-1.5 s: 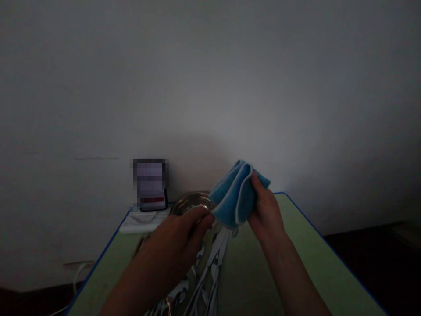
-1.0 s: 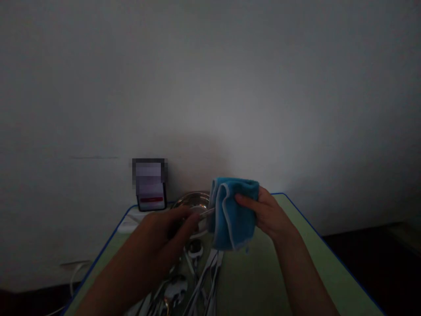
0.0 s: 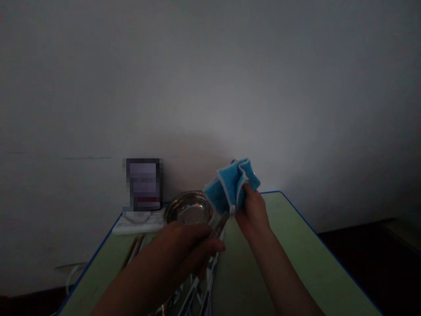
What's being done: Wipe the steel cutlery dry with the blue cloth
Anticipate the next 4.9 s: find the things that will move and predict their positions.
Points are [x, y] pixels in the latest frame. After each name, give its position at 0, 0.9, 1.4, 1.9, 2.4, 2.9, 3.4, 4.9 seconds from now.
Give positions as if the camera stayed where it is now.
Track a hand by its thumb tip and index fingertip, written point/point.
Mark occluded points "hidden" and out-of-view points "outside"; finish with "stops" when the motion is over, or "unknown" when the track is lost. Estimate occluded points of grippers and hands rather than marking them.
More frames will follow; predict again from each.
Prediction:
blue cloth: [232, 184] [223, 190] [218, 193] [237, 188] [252, 183] [247, 196] [220, 184] [225, 185]
steel spoon: [222, 221] [213, 221] [216, 199] [202, 199] [202, 198] [204, 207] [205, 202] [212, 205]
left hand: [221, 241]/[206, 267] [211, 232]/[205, 246] [205, 225]/[199, 241] [190, 215]/[193, 236] [179, 211]/[172, 239] [181, 218]/[174, 241] [188, 212]/[182, 235] [200, 215]/[197, 233]
right hand: [243, 174]/[237, 173] [237, 177]/[230, 178] [230, 180]/[224, 179] [248, 174]/[242, 176] [260, 174]/[257, 177] [247, 182]/[253, 189] [223, 195]/[222, 194] [232, 181]/[228, 192]

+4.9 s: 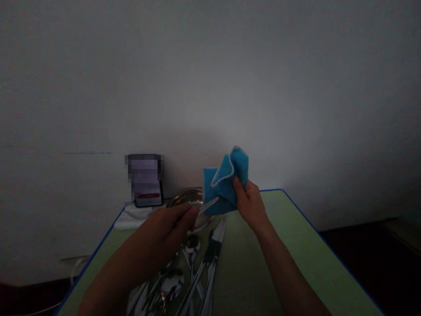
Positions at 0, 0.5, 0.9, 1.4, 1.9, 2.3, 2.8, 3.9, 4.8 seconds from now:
blue cloth: [226, 182] [224, 185] [227, 181] [235, 194] [231, 199] [249, 173] [233, 180] stops
steel spoon: [213, 202] [205, 210] [208, 207] [208, 208] [208, 212] [227, 197] [215, 201] [211, 201] [224, 209]
left hand: [202, 212]/[198, 229] [203, 213]/[202, 224] [205, 212]/[204, 224] [195, 216]/[195, 225] [200, 212]/[193, 232] [217, 201]/[214, 219] [213, 203]/[210, 217] [203, 201]/[203, 212] [217, 231]/[207, 250]
right hand: [234, 178]/[230, 189] [224, 190]/[222, 182] [227, 181]/[221, 180] [235, 196]/[233, 203] [232, 199]/[233, 207] [249, 174]/[238, 185] [232, 182]/[230, 173] [233, 177]/[226, 174] [235, 176]/[228, 180]

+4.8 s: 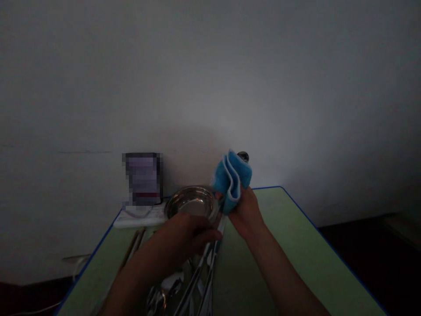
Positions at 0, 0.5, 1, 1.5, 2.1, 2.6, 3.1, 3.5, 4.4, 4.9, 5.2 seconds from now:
blue cloth: [232, 179] [211, 225] [246, 218] [238, 223] [241, 228] [222, 230] [244, 220] [232, 222] [222, 218] [242, 217] [245, 218]
steel spoon: [222, 207] [199, 196] [215, 197] [220, 203] [210, 213] [203, 220] [207, 206] [207, 206] [203, 199] [201, 196] [206, 210]
left hand: [215, 228]/[205, 247] [189, 195]/[192, 193] [180, 193]/[180, 194] [214, 217]/[219, 199] [194, 200]/[188, 211] [214, 201]/[203, 222] [174, 189]/[171, 209] [194, 191]/[195, 204] [207, 209]/[219, 200] [161, 190]/[162, 186] [185, 191]/[187, 206]
right hand: [232, 174]/[226, 178] [209, 215]/[209, 223] [242, 210]/[244, 217] [226, 214]/[227, 221] [235, 229]/[240, 233] [214, 224]/[224, 230] [236, 213]/[239, 219] [224, 216]/[233, 220] [214, 209]/[219, 216] [234, 207]/[244, 216] [236, 209]/[243, 217]

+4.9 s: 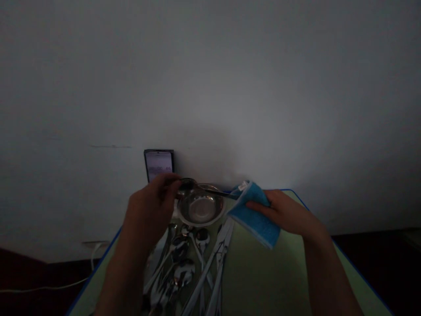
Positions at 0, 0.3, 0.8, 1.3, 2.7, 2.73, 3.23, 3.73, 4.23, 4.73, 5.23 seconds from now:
blue cloth: [255, 214] [258, 216] [255, 227] [253, 222] [253, 219] [252, 219] [255, 222] [252, 217] [240, 231] [246, 224] [246, 235]
steel spoon: [216, 191] [220, 205] [226, 211] [226, 209] [226, 203] [226, 203] [225, 203] [222, 201] [221, 203] [221, 206] [256, 236]
left hand: [180, 183]/[179, 180] [201, 186]/[202, 200] [217, 189]/[215, 205] [212, 188]/[208, 218] [204, 185]/[201, 217] [204, 185]/[202, 217] [200, 184]/[200, 212] unknown
right hand: [247, 204]/[257, 214] [249, 206]/[256, 215] [245, 218]/[250, 223] [245, 217]/[250, 221] [249, 203]/[246, 207] [248, 203]/[245, 208] [248, 209]/[241, 199] [245, 202]/[241, 198] [228, 212]/[227, 214] [233, 202]/[237, 209] [230, 218]/[222, 213]

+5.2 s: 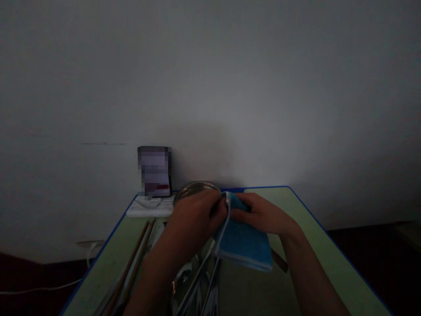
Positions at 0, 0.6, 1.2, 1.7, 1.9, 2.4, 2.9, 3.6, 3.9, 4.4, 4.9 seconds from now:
blue cloth: [243, 233] [256, 228] [257, 226] [240, 189] [247, 173] [246, 170] [248, 207] [246, 170] [244, 175] [246, 178] [243, 172]
steel spoon: [253, 233] [218, 192] [229, 197] [250, 190] [251, 187] [233, 204] [217, 202] [234, 197] [234, 190] [229, 181] [229, 196]
left hand: [224, 203]/[220, 213] [179, 181]/[177, 189] [202, 194]/[211, 185] [214, 186]/[213, 180] [225, 201]/[223, 208] [230, 220]/[225, 231] unknown
right hand: [226, 216]/[218, 211] [243, 209]/[241, 213] [245, 207]/[245, 213] [248, 174]/[243, 183] [258, 165]/[248, 168] [257, 164]/[250, 164] [245, 194]/[240, 193] [258, 165]/[250, 162] [253, 164]/[243, 162] [258, 164]/[247, 160] [248, 164]/[244, 162]

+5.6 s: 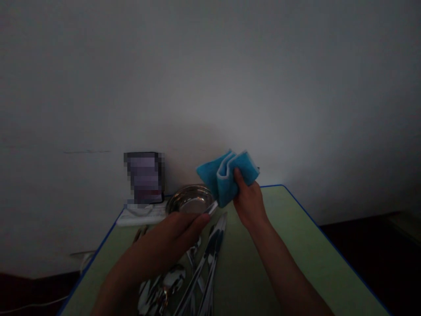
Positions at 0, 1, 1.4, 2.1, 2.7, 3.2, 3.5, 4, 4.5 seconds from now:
blue cloth: [228, 176] [229, 176] [232, 174] [234, 178] [230, 174] [225, 179] [233, 191] [238, 170] [227, 178]
steel spoon: [214, 207] [213, 209] [209, 198] [218, 206] [213, 206] [202, 196] [207, 201] [220, 197] [214, 204]
left hand: [210, 219]/[197, 245] [212, 220]/[199, 246] [198, 206]/[200, 214] [207, 224]/[209, 231] [205, 217]/[205, 226] [187, 200]/[186, 213] [190, 207]/[189, 220] [210, 211]/[206, 227] [210, 210]/[209, 219]
right hand: [237, 169]/[228, 169] [239, 168]/[233, 166] [239, 168]/[236, 164] [241, 169]/[235, 175] [230, 174]/[228, 169] [228, 179]/[223, 175] [237, 195]/[231, 185] [241, 168]/[235, 175] [229, 178]/[226, 175]

